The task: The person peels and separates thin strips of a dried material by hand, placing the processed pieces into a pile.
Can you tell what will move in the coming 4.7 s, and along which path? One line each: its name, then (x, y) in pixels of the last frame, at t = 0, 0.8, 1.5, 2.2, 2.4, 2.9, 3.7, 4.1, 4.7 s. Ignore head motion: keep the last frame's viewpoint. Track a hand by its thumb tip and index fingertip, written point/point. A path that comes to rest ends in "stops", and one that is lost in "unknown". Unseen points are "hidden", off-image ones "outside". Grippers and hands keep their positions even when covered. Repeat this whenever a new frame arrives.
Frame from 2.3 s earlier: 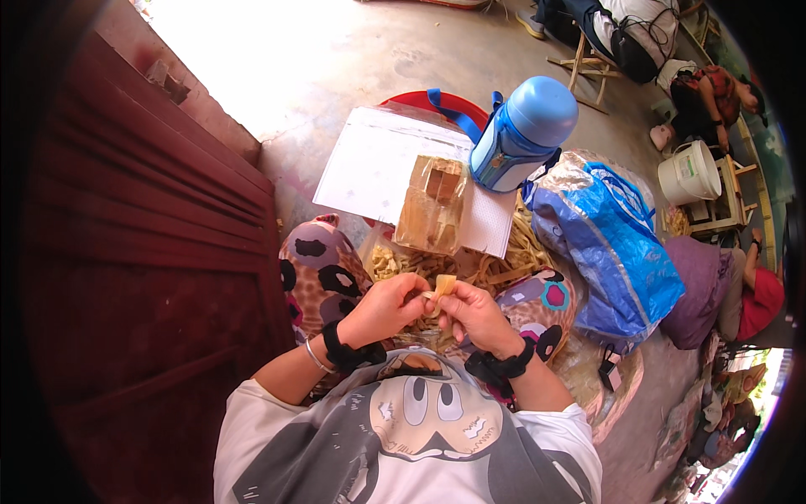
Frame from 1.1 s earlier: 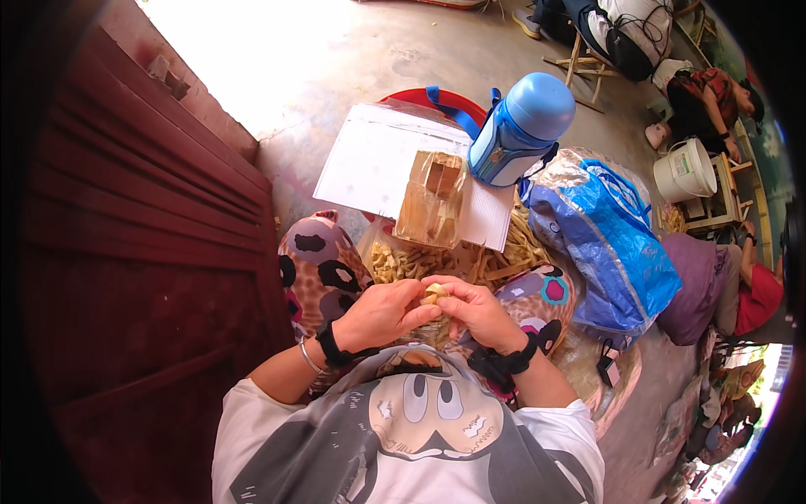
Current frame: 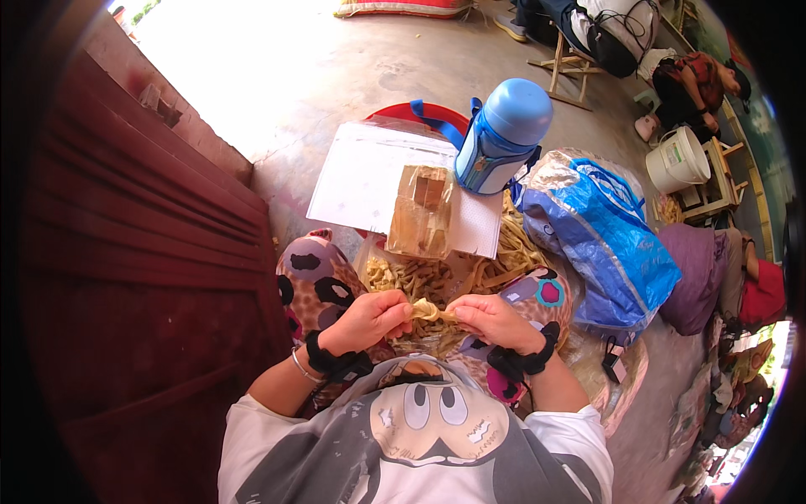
pale yellow tofu skin strip: (429, 311) (429, 325) (427, 255) (434, 246) (431, 293) (422, 299) (443, 300) (454, 297) (434, 310)
left hand: (411, 308)/(410, 320) (401, 302)/(408, 304) (403, 262)/(402, 255) (390, 251)/(387, 241) (412, 300)/(422, 274) (378, 284)/(384, 276) (433, 315)/(441, 296) (431, 320)/(429, 307) (424, 312)/(423, 305)
right hand: (452, 317)/(440, 316) (454, 324)/(453, 329) (449, 258)/(444, 253) (463, 243)/(462, 247) (442, 295)/(439, 290) (449, 314)/(442, 317) (441, 312)/(430, 306) (447, 305)/(438, 304) (436, 318)/(434, 300)

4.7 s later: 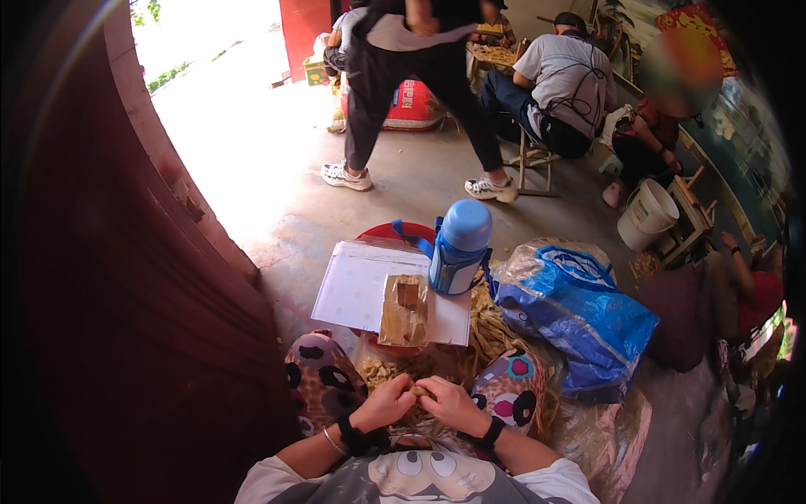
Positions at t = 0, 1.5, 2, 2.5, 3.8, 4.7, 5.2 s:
left hand: (411, 394)/(410, 389) (403, 395)/(397, 408) (411, 388)/(412, 391) (401, 383)/(398, 382) (394, 387)/(402, 366) (400, 392)/(408, 387) (405, 398)/(408, 387)
right hand: (422, 398)/(419, 384) (435, 383)/(435, 388) (427, 388)/(428, 393) (433, 372)/(434, 375) (423, 385)/(416, 386) (416, 388)/(411, 381) (418, 389)/(418, 385)

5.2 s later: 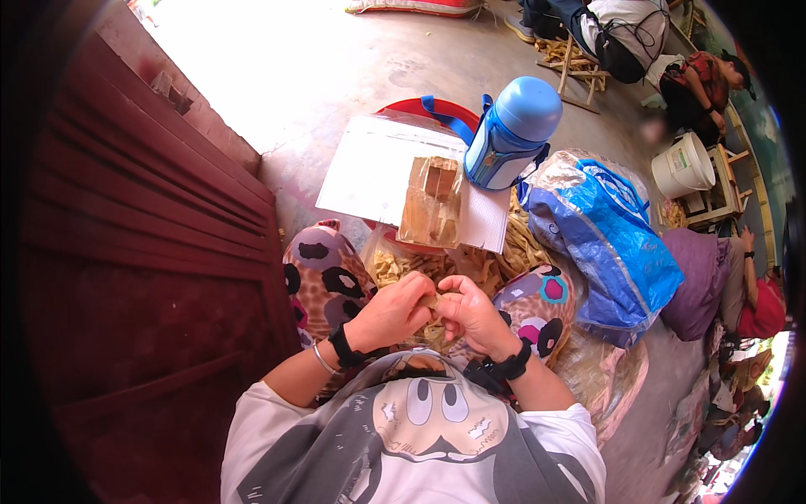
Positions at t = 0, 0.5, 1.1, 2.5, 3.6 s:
pale yellow tofu skin strip: (435, 302) (436, 297) (439, 299) (442, 273) (440, 298)
left hand: (425, 310)/(429, 297) (428, 299)/(420, 295) (413, 306)/(408, 311) (423, 266)/(436, 252) (428, 304)/(431, 291)
right hand: (441, 300)/(440, 294) (445, 302)/(428, 288) (465, 293)/(461, 293) (457, 271)/(446, 267) (441, 297)/(439, 289)

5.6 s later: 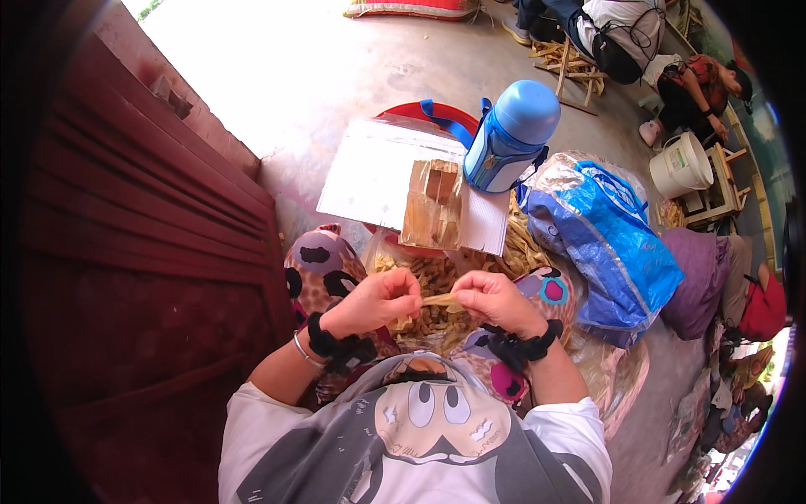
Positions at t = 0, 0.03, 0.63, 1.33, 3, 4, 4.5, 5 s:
pale yellow tofu skin strip: (440, 300) (440, 291) (444, 242) (447, 297) (449, 299) (450, 213) (448, 283) (452, 292)
left hand: (419, 297)/(414, 299) (418, 295)/(413, 295) (416, 249)/(425, 229) (429, 307)/(431, 321) (420, 306)/(415, 305) (414, 212)/(408, 208) (407, 270)/(413, 261) (437, 304)/(440, 299)
right hand: (461, 291)/(458, 292) (461, 288)/(458, 288) (460, 249)/(456, 248) (448, 304)/(444, 281) (469, 298)/(463, 298) (477, 211)/(478, 212) (466, 299)/(453, 289) (454, 301)/(446, 282)

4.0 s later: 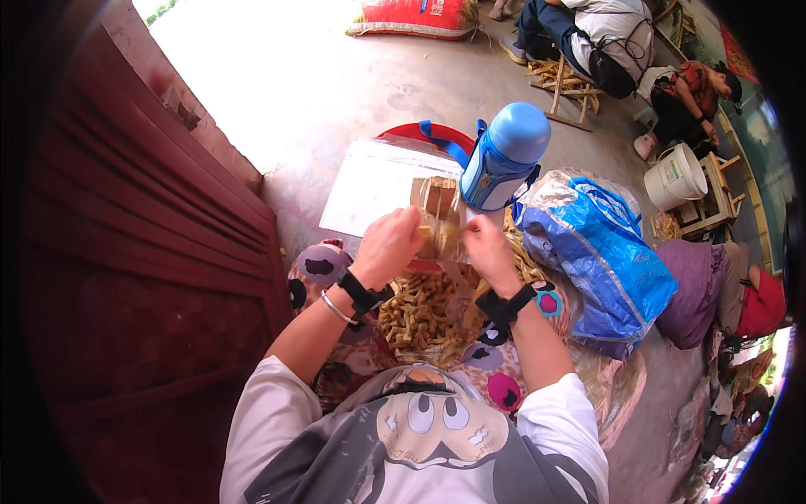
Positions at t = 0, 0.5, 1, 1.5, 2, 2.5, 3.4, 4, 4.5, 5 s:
pale yellow tofu skin strip: (446, 231) (444, 297) (449, 305) (439, 313) (438, 313) (441, 314) (445, 327) (449, 284) (445, 300) (452, 304)
left hand: (412, 230)/(407, 226) (406, 285)/(411, 276) (434, 317)/(437, 312) (431, 318)/(436, 308) (424, 312)/(423, 304) (421, 316)/(413, 321) (426, 318)/(424, 322) (418, 311)/(436, 290) (440, 319)/(436, 327) (440, 318)/(445, 300)
right hand: (472, 228)/(473, 230) (462, 312)/(449, 302) (450, 314)/(443, 296) (445, 311)/(440, 306) (445, 321)/(432, 301) (458, 315)/(453, 312) (457, 323)/(449, 319) (456, 307)/(450, 317) (456, 310)/(445, 293) (460, 297)/(449, 297)

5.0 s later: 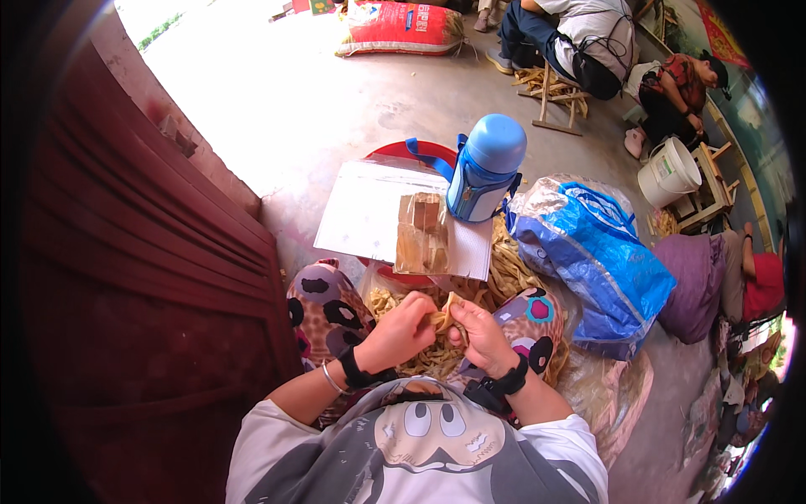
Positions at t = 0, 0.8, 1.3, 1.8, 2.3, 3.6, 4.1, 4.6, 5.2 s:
pale yellow tofu skin strip: (445, 315) (436, 321) (439, 327) (437, 339) (428, 302) hidden hidden hidden hidden
pale yellow tofu skin strip: hidden hidden hidden hidden hidden hidden (556, 309) (549, 327) (616, 258)
left hand: (434, 330)/(438, 312) (428, 323)/(423, 319) (420, 325)/(410, 329) (429, 332)/(428, 335) (405, 301)/(404, 296) (437, 352)/(432, 345) (422, 357)/(416, 351) (421, 360)/(419, 351) (438, 340)/(437, 331)
right hand: (452, 308)/(442, 308) (442, 329)/(428, 321) (456, 328)/(456, 329) (445, 334)/(447, 334) (450, 298)/(447, 297) (577, 307)/(572, 305) (549, 318)/(553, 314) (541, 338)/(549, 336) (624, 235)/(618, 237)

